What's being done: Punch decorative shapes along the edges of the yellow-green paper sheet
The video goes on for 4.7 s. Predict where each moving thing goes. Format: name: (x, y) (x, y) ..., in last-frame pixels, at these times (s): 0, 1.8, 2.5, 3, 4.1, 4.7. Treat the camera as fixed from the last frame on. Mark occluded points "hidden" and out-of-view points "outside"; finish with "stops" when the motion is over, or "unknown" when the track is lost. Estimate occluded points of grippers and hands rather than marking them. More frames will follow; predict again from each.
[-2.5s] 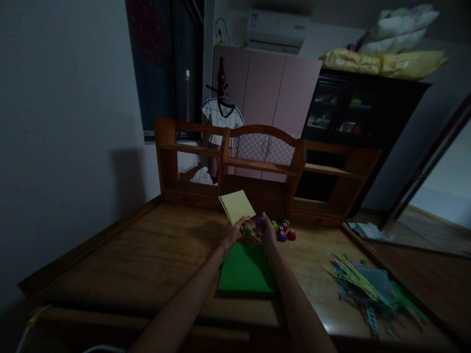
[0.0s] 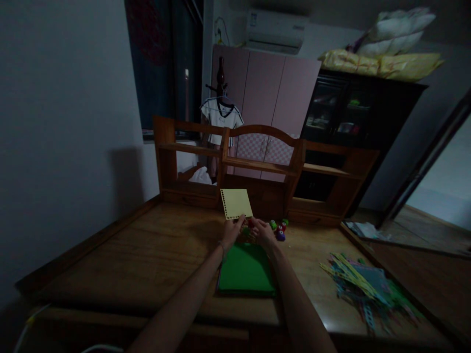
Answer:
yellow-green paper sheet: (236, 204) (247, 207) (247, 207) (247, 207) (237, 205) (238, 205)

